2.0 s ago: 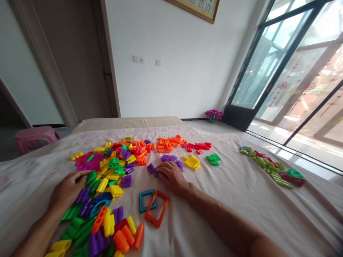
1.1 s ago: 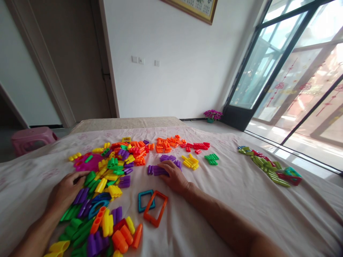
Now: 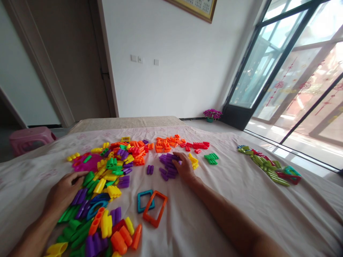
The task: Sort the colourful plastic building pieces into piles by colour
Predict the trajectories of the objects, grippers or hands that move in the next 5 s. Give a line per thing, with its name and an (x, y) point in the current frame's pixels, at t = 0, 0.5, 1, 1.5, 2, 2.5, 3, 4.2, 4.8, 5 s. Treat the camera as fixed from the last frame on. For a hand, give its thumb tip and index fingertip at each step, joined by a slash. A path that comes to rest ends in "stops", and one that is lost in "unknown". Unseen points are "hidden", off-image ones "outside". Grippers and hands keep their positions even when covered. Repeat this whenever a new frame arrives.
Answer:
orange bullet-shaped peg: (137, 236) (137, 236) (137, 236) (137, 236) (134, 239) (159, 173) (168, 159) (150, 146) hidden hidden
left hand: (83, 175)/(87, 173) (83, 175)/(86, 173) (84, 175)/(87, 173) (83, 175)/(86, 173) (84, 176)/(87, 173) (84, 176)/(87, 173) (94, 209)/(103, 192) unknown
right hand: (174, 160)/(173, 153) (175, 159)/(173, 153) (170, 164)/(166, 162) (145, 222)/(137, 207) (137, 246)/(136, 230) (156, 175)/(160, 173) (169, 160)/(170, 160) (152, 149)/(151, 144) (152, 148)/(148, 141) (144, 153)/(139, 146)

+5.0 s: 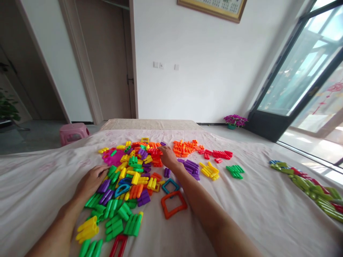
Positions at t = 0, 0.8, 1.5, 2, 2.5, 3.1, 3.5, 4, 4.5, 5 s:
small orange tube block: (160, 152) (177, 144) hidden hidden hidden hidden hidden hidden hidden hidden
small orange tube block: hidden (158, 155) (159, 154) (178, 144) hidden hidden hidden hidden hidden hidden
orange ribbed block: hidden hidden (155, 158) (155, 158) (158, 158) (161, 155) (163, 153) (164, 151) hidden hidden
right hand: (162, 155)/(157, 148) (176, 146)/(176, 141) (156, 160)/(157, 152) (179, 147)/(179, 141) (158, 167)/(158, 160) unknown

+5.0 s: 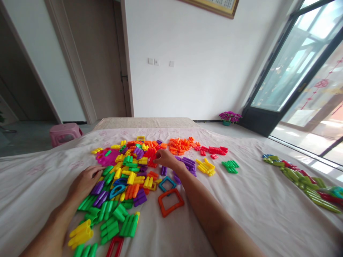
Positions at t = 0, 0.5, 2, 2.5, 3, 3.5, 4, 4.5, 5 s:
orange triple-tube block: (153, 161) (165, 148) (181, 142) hidden hidden hidden hidden hidden hidden
orange double-tube block: (153, 176) (153, 176) (153, 176) (153, 176) (153, 176) (152, 174) (159, 161) (165, 146) hidden
right hand: (156, 162)/(157, 160) (162, 148)/(161, 143) (180, 143)/(179, 138) (163, 154)/(160, 146) (166, 154)/(162, 148) (155, 177)/(148, 170) (160, 161)/(159, 157) (166, 149)/(163, 147) (148, 188)/(148, 179)

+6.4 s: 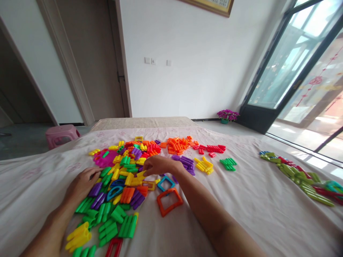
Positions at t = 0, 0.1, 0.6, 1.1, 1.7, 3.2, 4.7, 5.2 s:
yellow double-tube block: (141, 176) (142, 174) (145, 173) (146, 173) (146, 175) (145, 177) (147, 180) (146, 180)

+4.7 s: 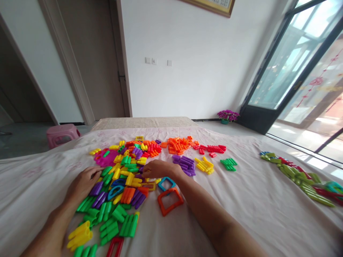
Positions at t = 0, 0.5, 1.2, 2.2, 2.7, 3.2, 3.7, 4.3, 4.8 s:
yellow double-tube block: (147, 179) (147, 180) (147, 180) (149, 174) (152, 161) (169, 151) (209, 176) stops
yellow bullet-shaped peg: (158, 181) (158, 181) (158, 181) (158, 181) (158, 181) (158, 181) (158, 181) (154, 182) (170, 153)
right hand: (143, 176)/(146, 178) (141, 177)/(146, 179) (141, 177)/(146, 179) (153, 174)/(144, 173) (155, 162)/(151, 159) (173, 149)/(168, 149) unknown

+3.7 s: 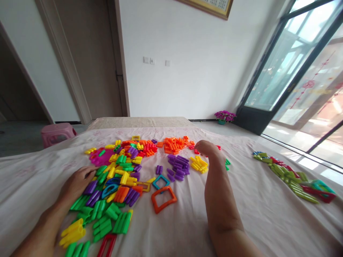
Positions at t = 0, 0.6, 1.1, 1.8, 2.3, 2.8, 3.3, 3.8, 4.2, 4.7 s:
yellow bullet-shaped peg: (151, 180) (148, 180) (164, 152) hidden hidden hidden hidden hidden hidden hidden
yellow pronged block: (131, 181) (131, 181) (131, 181) (131, 181) (135, 177) (189, 154) (195, 165) (195, 165) (195, 165) hidden
small red tube block: hidden (137, 189) (137, 189) (137, 189) (137, 189) (137, 189) (137, 189) (138, 191) (137, 190) (174, 154)

